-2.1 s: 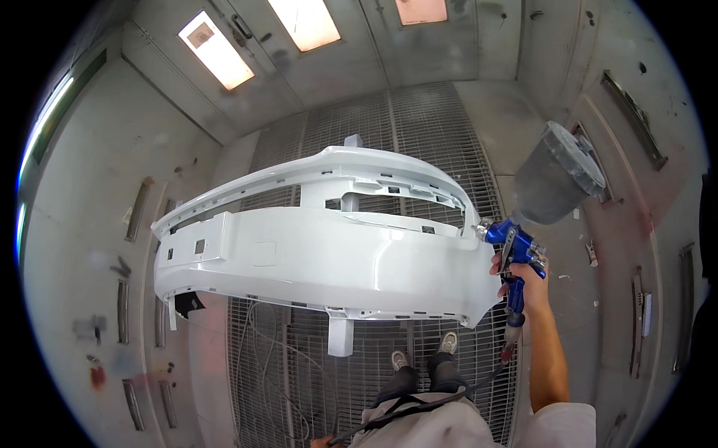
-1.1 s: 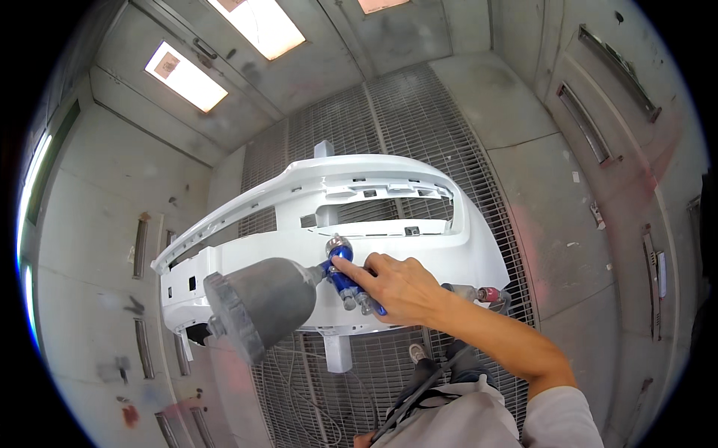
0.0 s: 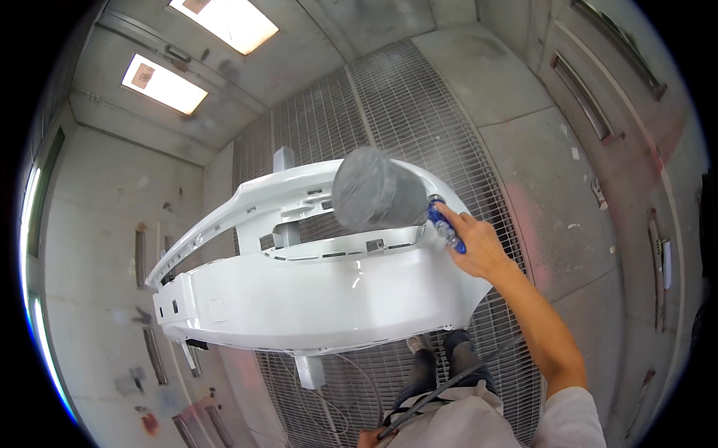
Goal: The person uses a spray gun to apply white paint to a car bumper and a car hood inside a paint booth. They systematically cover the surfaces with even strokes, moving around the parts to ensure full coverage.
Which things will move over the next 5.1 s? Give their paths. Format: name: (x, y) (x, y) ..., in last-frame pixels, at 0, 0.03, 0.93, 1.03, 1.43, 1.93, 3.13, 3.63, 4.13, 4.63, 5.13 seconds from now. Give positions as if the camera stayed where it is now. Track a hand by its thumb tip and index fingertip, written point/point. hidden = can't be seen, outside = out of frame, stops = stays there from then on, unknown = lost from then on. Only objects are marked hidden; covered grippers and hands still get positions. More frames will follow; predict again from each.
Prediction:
blue spray gun with gray paint cup: (439, 217) (442, 215) (399, 221) (400, 201) (473, 153) (228, 128) (467, 145) (386, 264) (445, 435) (596, 297) (569, 259)
gray air hose: (449, 384) (450, 384) (429, 403) (429, 396) (444, 390) (468, 397) (452, 377) (433, 407) (437, 404) (498, 381) (528, 380)
left hand: (390, 431)/(388, 435) (390, 431)/(389, 435) outside outside (367, 447)/outside outside/(374, 443) (385, 438)/(389, 447) (365, 431)/(369, 433) (368, 420)/(371, 425) (430, 432)/(431, 434) outside
right hand: (453, 246)/(441, 204) (456, 242)/(445, 199) (417, 267)/(404, 252) (418, 246)/(408, 236) (479, 176)/(472, 175) (257, 138)/(254, 156) (475, 167)/(473, 167) (410, 320)/(402, 279) outside/(456, 403) (603, 335)/(581, 295) (571, 287)/(560, 280)

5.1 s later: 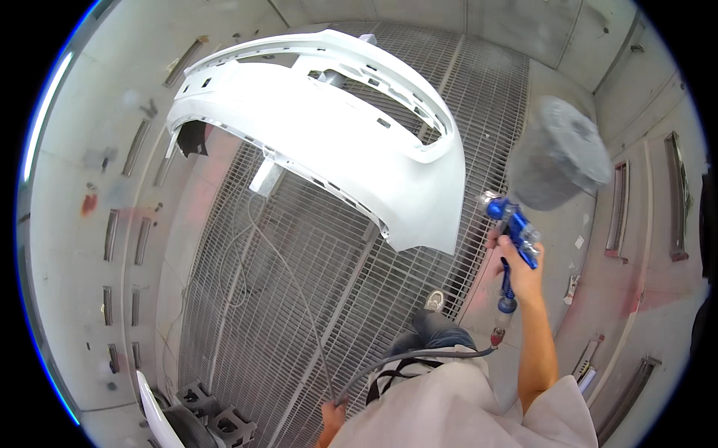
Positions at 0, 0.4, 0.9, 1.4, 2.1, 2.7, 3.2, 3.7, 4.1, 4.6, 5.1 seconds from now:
blue spray gun with gray paint cup: (513, 216) (378, 266) (417, 221) (504, 148) (472, 198) (506, 158) (437, 261) (511, 214) (466, 261) (492, 259) (489, 274)
gray air hose: (409, 354) (445, 378) (466, 359) (495, 324) (497, 338) (503, 318) (466, 366) (465, 347) (463, 365) (468, 364) (467, 371)
left hand: (345, 399)/(343, 410) (404, 426)/(406, 435) (457, 419)/(463, 424) (486, 394)/(492, 393) (484, 403)/(485, 404) (491, 380)/(497, 383) (457, 415)/(463, 420) (452, 402)/(458, 409) (443, 411)/(448, 417) stops
right hand: (501, 238)/(496, 232) (383, 283)/(375, 250) (424, 241)/(413, 212) (501, 169)/(497, 159) (481, 218)/(475, 214) (507, 172)/(509, 174) (449, 275)/(439, 254) (504, 229)/(505, 230) (472, 276)/(472, 276) (492, 271)/(493, 272) (490, 285)/(492, 287)

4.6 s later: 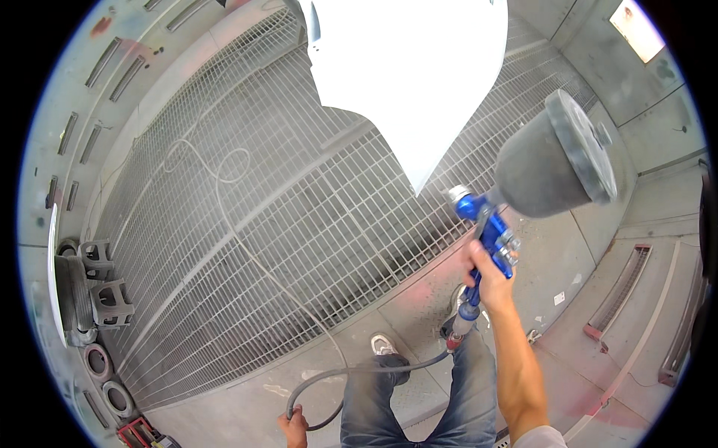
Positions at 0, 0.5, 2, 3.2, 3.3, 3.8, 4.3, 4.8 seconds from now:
blue spray gun with gray paint cup: (486, 216) (463, 248) (419, 271) (518, 148) (527, 142) (562, 107) (487, 234) (539, 171)
gray air hose: (359, 370) (354, 378) (290, 338) (439, 393) (445, 388) (458, 325) (537, 309) (546, 282)
left hand: (297, 406)/(300, 420) (296, 406)/(298, 418) (257, 373)/(260, 383) (356, 414)/(361, 423) (359, 409)/(366, 418) (457, 390)/(467, 395) (548, 331)/(545, 352) (557, 319)/(556, 339)
right hand: (476, 239)/(474, 244) (455, 268)/(456, 272) (400, 278)/(401, 270) (527, 152)/(517, 157) (534, 146)/(523, 148) (563, 122)/(551, 117) (509, 240)/(482, 210) (555, 196)/(537, 147)

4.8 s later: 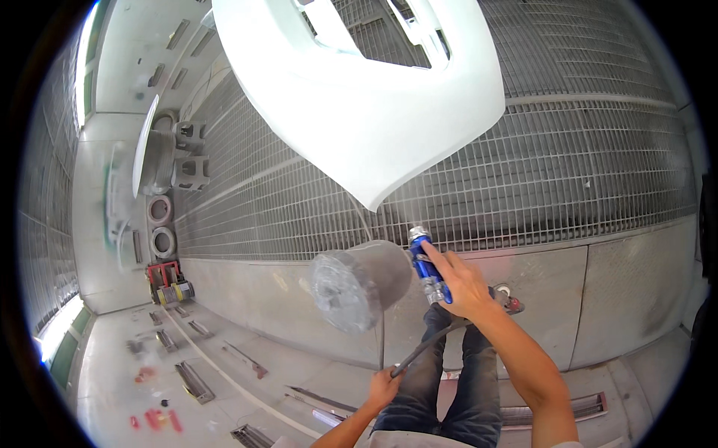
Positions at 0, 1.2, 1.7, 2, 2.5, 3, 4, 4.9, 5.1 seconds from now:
blue spray gun with gray paint cup: (424, 260) (359, 263) (584, 235) (607, 178) (334, 70) (256, 179) (118, 206) (123, 174) (122, 165)
gray air hose: (432, 339) (406, 343) (466, 326) (475, 339) (433, 333) (379, 328) (130, 258) (129, 208) (130, 203)
left hand: (406, 368)/(397, 379) (379, 375)/(374, 386) (401, 370)/(395, 377) (398, 369)/(391, 374) (359, 359)/(351, 358) (301, 323)/(300, 321) (150, 224)/(154, 218) (140, 188)/(143, 184) (139, 188)/(141, 184)
right hand: (439, 289)/(428, 242) (388, 298)/(367, 241) (554, 250)/(562, 223) (585, 213)/(606, 162) (380, 147)/(335, 42) (245, 212)/(259, 165) (117, 213)/(124, 210) (123, 178)/(126, 176) (122, 168)/(125, 167)

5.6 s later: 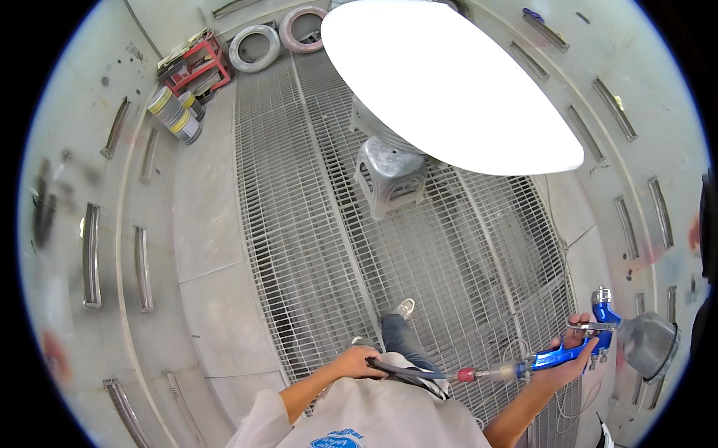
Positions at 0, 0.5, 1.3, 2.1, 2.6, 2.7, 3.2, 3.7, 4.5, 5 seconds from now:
blue spray gun with gray paint cup: (604, 320) (606, 229) (566, 138) (615, 201) (567, 212) (543, 222) (510, 240) (570, 225) (584, 203) (498, 203)
gray air hose: (413, 373) (414, 337) (409, 307) (519, 311) (489, 350) (480, 352) (514, 339) (553, 307) (547, 309) (478, 350)
left hand: (384, 377)/(377, 366) (368, 329)/(360, 322) (363, 278)/(346, 284) (478, 315)/(470, 313) (430, 378)/(429, 389) (431, 393)/(430, 405) (506, 367)/(503, 378) (536, 329)/(533, 338) (515, 323)/(510, 334) (433, 385)/(437, 398)
right hand: (597, 341)/(594, 317) (604, 244)/(599, 236) (567, 141)/(550, 159) (617, 213)/(606, 214) (564, 227)/(560, 226) (540, 234)/(537, 232) (513, 258)/(516, 225) (568, 237)/(568, 219) (582, 215)/(581, 212) (495, 214)/(498, 192)

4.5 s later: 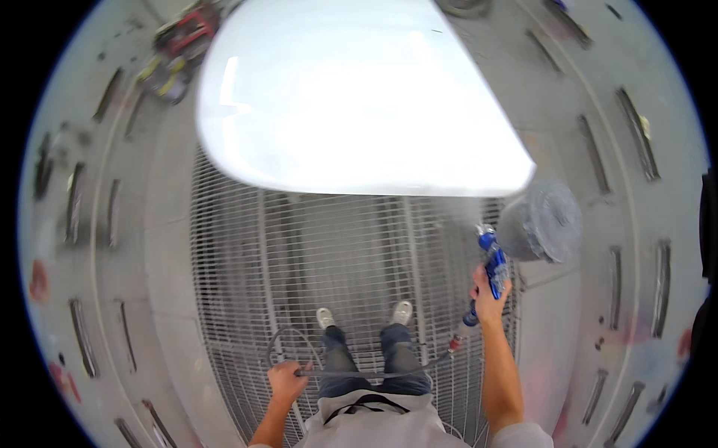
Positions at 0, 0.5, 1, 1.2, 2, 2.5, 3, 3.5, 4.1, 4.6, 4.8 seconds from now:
blue spray gun with gray paint cup: (494, 252) (261, 219) (229, 162) (318, 167) (578, 176) (525, 146) (342, 111) (193, 98) (392, 88) (544, 123) (569, 124)
gray air hose: (376, 374) (271, 370) (293, 397) (321, 405) (466, 397) (421, 406) (360, 416) (309, 397) (390, 399) (475, 389) (481, 380)
left hand: (310, 368)/(296, 376) (216, 374)/(215, 387) (213, 367)/(213, 381) (246, 364)/(240, 375) (363, 372)/(347, 379) (318, 362)/(305, 371) (261, 356)/(253, 368) (231, 359)/(231, 373) (287, 360)/(278, 372) (356, 364)/(340, 373) (363, 364)/(347, 371)
right hand: (479, 270)/(484, 265) (252, 232)/(266, 204) (227, 174)/(237, 194) (319, 182)/(328, 209) (577, 186)/(577, 201) (522, 159)/(525, 171) (344, 120)/(350, 133) (195, 105)/(202, 113) (396, 103)/(402, 111) (543, 135)/(546, 141) (565, 135)/(568, 142)

